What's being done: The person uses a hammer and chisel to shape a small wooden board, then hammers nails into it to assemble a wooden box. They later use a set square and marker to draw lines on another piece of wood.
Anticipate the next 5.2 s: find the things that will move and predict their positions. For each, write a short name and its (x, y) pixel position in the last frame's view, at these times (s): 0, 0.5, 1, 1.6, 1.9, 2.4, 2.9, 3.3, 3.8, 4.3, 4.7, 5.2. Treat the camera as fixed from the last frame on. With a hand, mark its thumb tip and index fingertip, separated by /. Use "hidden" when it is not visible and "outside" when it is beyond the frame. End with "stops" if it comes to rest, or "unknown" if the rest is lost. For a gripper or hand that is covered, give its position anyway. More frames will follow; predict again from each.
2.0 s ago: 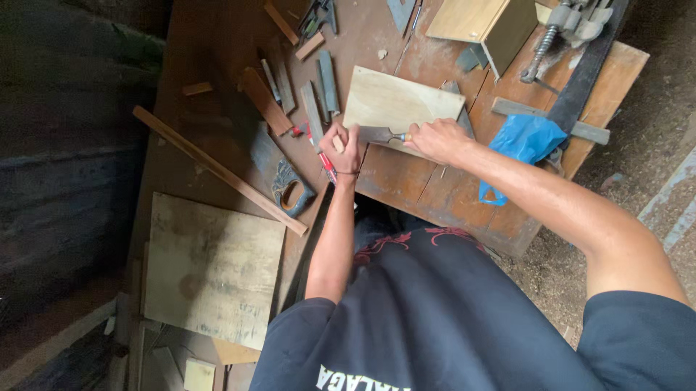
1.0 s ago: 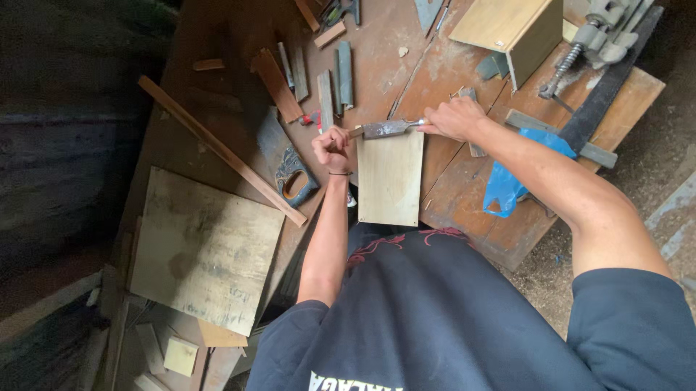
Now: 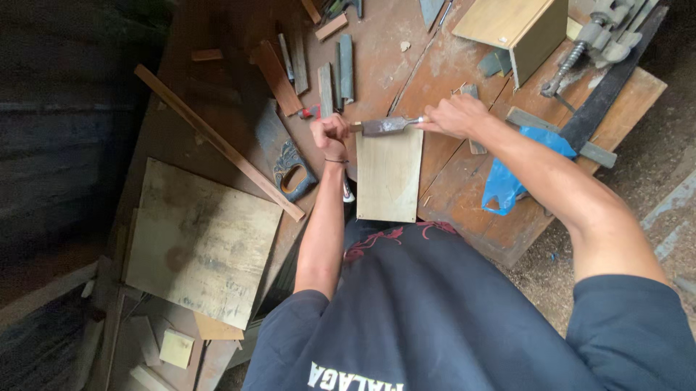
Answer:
wood-handled chisel: (415, 121) (418, 128) (391, 136) (399, 132) (376, 136) (379, 145) (383, 154) (377, 156) (370, 156) (377, 158) (375, 154) (393, 137)
gray sanding stick with pale wooden end: (353, 127) (356, 133) (349, 133) (342, 133) (339, 130) (333, 126) (328, 121) (335, 119) (335, 124) (343, 130) (342, 132) (332, 131)
left hand: (323, 125)/(337, 139) (320, 128)/(335, 144) (340, 125)/(348, 142) (325, 119)/(335, 137) (337, 119)/(344, 136) (342, 118)/(345, 130) (331, 102)/(335, 107) (342, 106)/(345, 117) (331, 106)/(334, 110) (357, 131)/(342, 127) (353, 123)/(346, 127) (343, 110)/(336, 116)
right hand: (418, 129)/(438, 119) (420, 133)/(441, 123) (393, 145)/(413, 142) (403, 136)/(422, 126) (380, 143)/(396, 137) (362, 145)/(365, 134) (390, 158)/(402, 159) (378, 159)/(391, 158) (377, 155)/(371, 149) (391, 161)/(389, 148) (386, 154)/(388, 150) (348, 118)/(352, 113)

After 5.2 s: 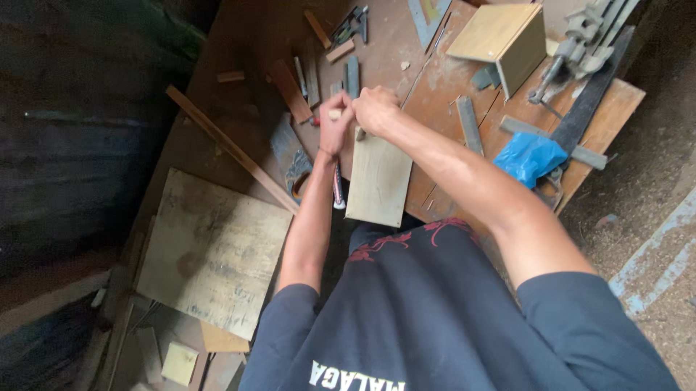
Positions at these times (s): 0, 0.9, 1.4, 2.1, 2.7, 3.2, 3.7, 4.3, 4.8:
small rectangular plywood board: (380, 177) (380, 177) (380, 177) (380, 177) (380, 177) (380, 177) (389, 172) (425, 160) (442, 169)
wood-handled chisel: (409, 127) (439, 102) (427, 93) (388, 103) (384, 116) stops
red claw hammer: (332, 155) (332, 155) (332, 155) (332, 155) (335, 155) (339, 141) (391, 144) (413, 174) (397, 158)
gray sanding stick with pale wooden end: (348, 124) (381, 76) (387, 90) stops
long gray sanding stick: (336, 91) (336, 91) (336, 91) (336, 91) (336, 91) (292, 125) (286, 132) stops
left hand: (358, 109)/(351, 114) (366, 91)/(360, 93) (343, 110)/(346, 106) (322, 174)/(313, 173) (348, 165)/(339, 167) (330, 198)/(341, 198) (385, 210)/(380, 203) (407, 181)/(392, 179) (424, 173)/(404, 176)
right hand: (362, 118)/(366, 114) (437, 131)/(445, 129) (440, 113)/(449, 109) (417, 115)/(421, 103) (355, 170)/(363, 180) (342, 143)/(344, 144) (394, 146)/(402, 147) (415, 174)/(425, 173) (406, 161)/(412, 154)

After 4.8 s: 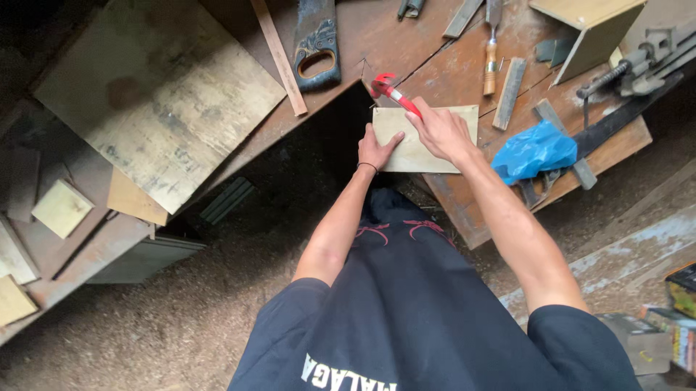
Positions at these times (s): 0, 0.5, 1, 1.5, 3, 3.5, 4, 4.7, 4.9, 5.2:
small rectangular plywood board: (425, 139) (428, 130) (428, 129) (428, 129) (430, 125) (429, 126) (428, 123) (421, 126) (422, 121) (440, 102)
red claw hammer: (410, 106) (390, 95) (399, 109) (391, 103) (408, 117) (413, 108) (410, 113) (427, 116) (466, 94) (526, 61)
left hand: (404, 134)/(379, 128) (406, 131)/(381, 127) (406, 129)/(381, 125) (406, 128)/(380, 124) (407, 126)/(382, 122) (407, 125)/(382, 121) (405, 123)/(383, 118) (398, 123)/(377, 119) (395, 117)/(374, 113) (405, 112)/(404, 96)
right hand: (410, 115)/(417, 109) (395, 104)/(404, 96) (403, 118)/(411, 108) (397, 112)/(405, 104) (411, 123)/(415, 115) (413, 114)/(416, 103) (409, 121)/(413, 109) (425, 121)/(428, 113) (457, 101)/(460, 95) (510, 78)/(507, 60)

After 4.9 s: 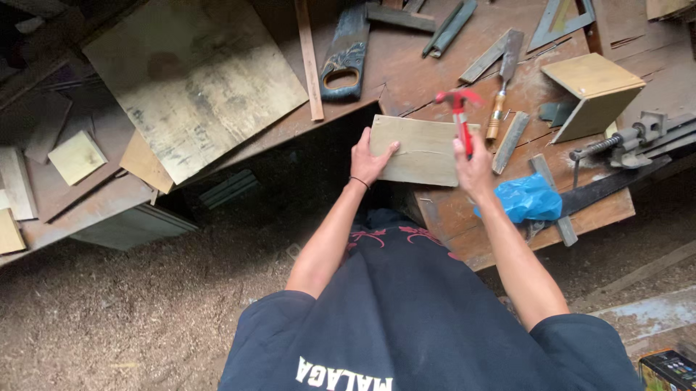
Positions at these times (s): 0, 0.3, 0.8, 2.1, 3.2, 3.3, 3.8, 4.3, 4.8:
small rectangular plywood board: (422, 151) (437, 132) (398, 77) (371, 76) (359, 83) (364, 84) (364, 84) (365, 76) (343, 93)
red claw hammer: (464, 134) (515, 110) (472, 110) (422, 131) (452, 151) (457, 154) (450, 153) (476, 146) (474, 100)
small metal nail: hidden (432, 112) hidden hidden hidden hidden (421, 96) (428, 96) (428, 96)
left hand: (398, 143)/(380, 137) (407, 138)/(408, 123) (391, 124)/(415, 110) (381, 152)/(410, 121) (409, 126)/(414, 123) (414, 117)/(416, 116) (415, 116)/(416, 94) (401, 119)/(387, 103) (326, 114)/(312, 58)
right hand: (457, 139)/(461, 136) (505, 126)/(504, 110) (471, 127)/(485, 101) (416, 106)/(417, 128) (473, 133)/(466, 156) (471, 131)/(467, 154) (462, 112)/(457, 133) (491, 109)/(474, 135) (485, 86)/(474, 97)

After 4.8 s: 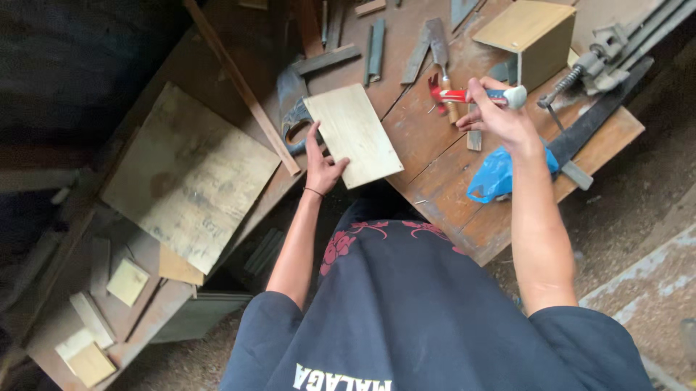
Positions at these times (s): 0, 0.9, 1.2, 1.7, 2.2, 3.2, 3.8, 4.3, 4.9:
small rectangular plywood board: (353, 136) (391, 152) (393, 149) (399, 157) (402, 157) (398, 154) stops
red claw hammer: (465, 96) (411, 113) (388, 136) (384, 146) (382, 146) (389, 151) stops
left hand: (347, 158)/(319, 122) (388, 164)/(369, 165) (423, 171)/(413, 156) (434, 168)/(419, 144) (434, 168)/(419, 146) (421, 161)/(418, 133) stops
right hand: (469, 82)/(464, 92) (405, 136)/(400, 135) (388, 146)/(394, 139) (387, 154)/(397, 144) (385, 151)/(395, 142) (391, 157)/(391, 146) (393, 153)/(395, 140) (393, 153)/(397, 145) (390, 152)/(392, 135)

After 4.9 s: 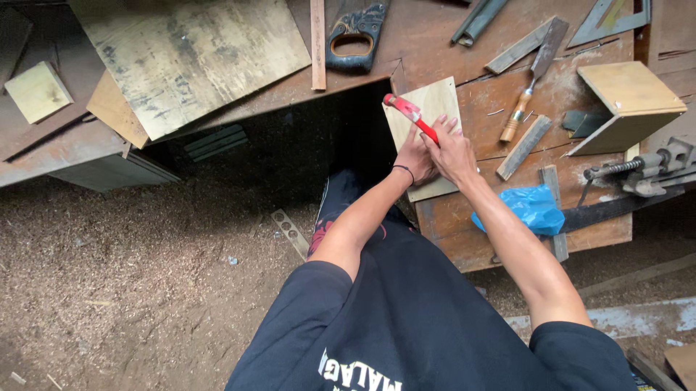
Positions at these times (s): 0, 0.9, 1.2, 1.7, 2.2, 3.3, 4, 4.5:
right hand: (424, 135)/(434, 118) (424, 138)/(433, 129) (427, 135)/(437, 122) (424, 142)/(429, 132) (420, 138)/(427, 124) (420, 142)/(425, 133) (416, 139)/(419, 130) (415, 144)/(425, 139)

